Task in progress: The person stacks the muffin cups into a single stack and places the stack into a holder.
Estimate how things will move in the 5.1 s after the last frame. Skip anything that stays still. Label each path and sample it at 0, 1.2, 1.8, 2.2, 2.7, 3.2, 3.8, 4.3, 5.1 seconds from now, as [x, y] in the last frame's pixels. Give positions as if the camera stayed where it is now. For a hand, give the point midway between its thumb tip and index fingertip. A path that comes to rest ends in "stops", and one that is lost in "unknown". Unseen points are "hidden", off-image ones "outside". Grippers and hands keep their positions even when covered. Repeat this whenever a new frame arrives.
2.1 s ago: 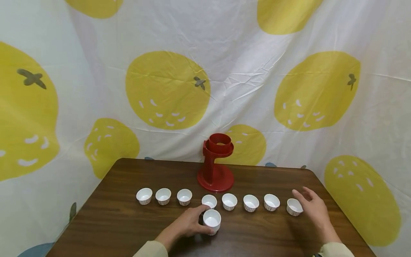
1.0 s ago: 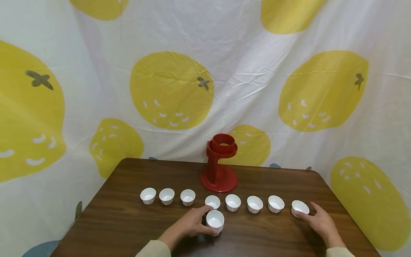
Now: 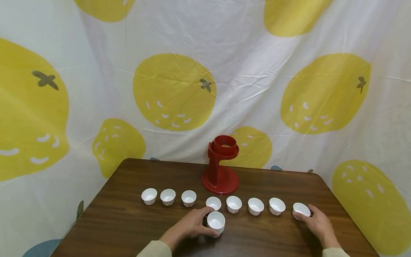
white paper muffin cup: [301, 211] [303, 210] [298, 203] [288, 196] [277, 192] [265, 192] [253, 196] [243, 199] [232, 203]
right hand: [298, 204] [300, 202] [295, 197] [286, 192] [276, 188] [263, 189] [252, 191] [243, 194] [232, 197]

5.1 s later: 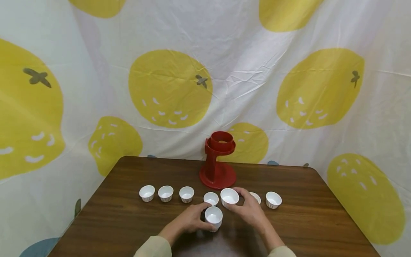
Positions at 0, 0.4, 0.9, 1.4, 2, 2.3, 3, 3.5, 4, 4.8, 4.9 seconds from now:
white paper muffin cup: [229, 198] [225, 201] [220, 205] [217, 208] [215, 211] [215, 213] [214, 215] stops
right hand: [229, 193] [225, 196] [220, 200] [217, 203] [215, 206] [215, 207] [216, 207] [218, 205] [221, 203] [229, 197] [230, 196]

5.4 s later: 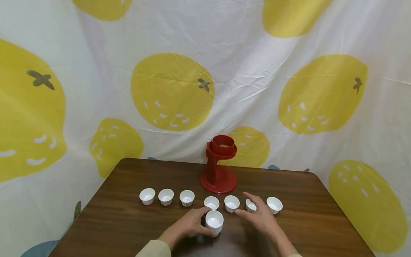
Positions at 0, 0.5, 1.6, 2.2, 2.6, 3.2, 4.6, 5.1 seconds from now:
right hand: [241, 196] [254, 193] [277, 193] [278, 199] [274, 200] [272, 199] [272, 197] [266, 196]

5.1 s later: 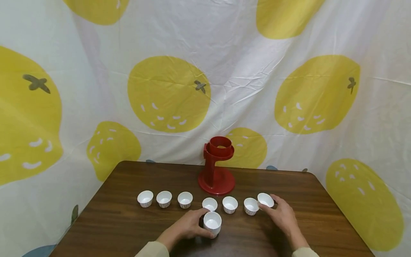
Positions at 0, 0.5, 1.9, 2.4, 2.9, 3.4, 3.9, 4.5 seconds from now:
white paper muffin cup: [265, 201] [257, 201] [238, 202] [231, 204] [225, 207] [220, 209] [217, 212] [215, 214]
right hand: [264, 196] [256, 196] [237, 196] [230, 199] [225, 202] [220, 204] [217, 206] [215, 208]

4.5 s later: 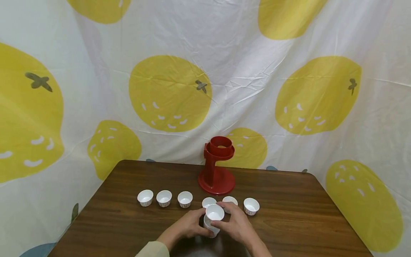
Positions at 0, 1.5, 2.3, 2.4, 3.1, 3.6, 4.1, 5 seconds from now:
right hand: [215, 208] [215, 212] [222, 209] [222, 208] [228, 204] [235, 198] [246, 193] [259, 195]

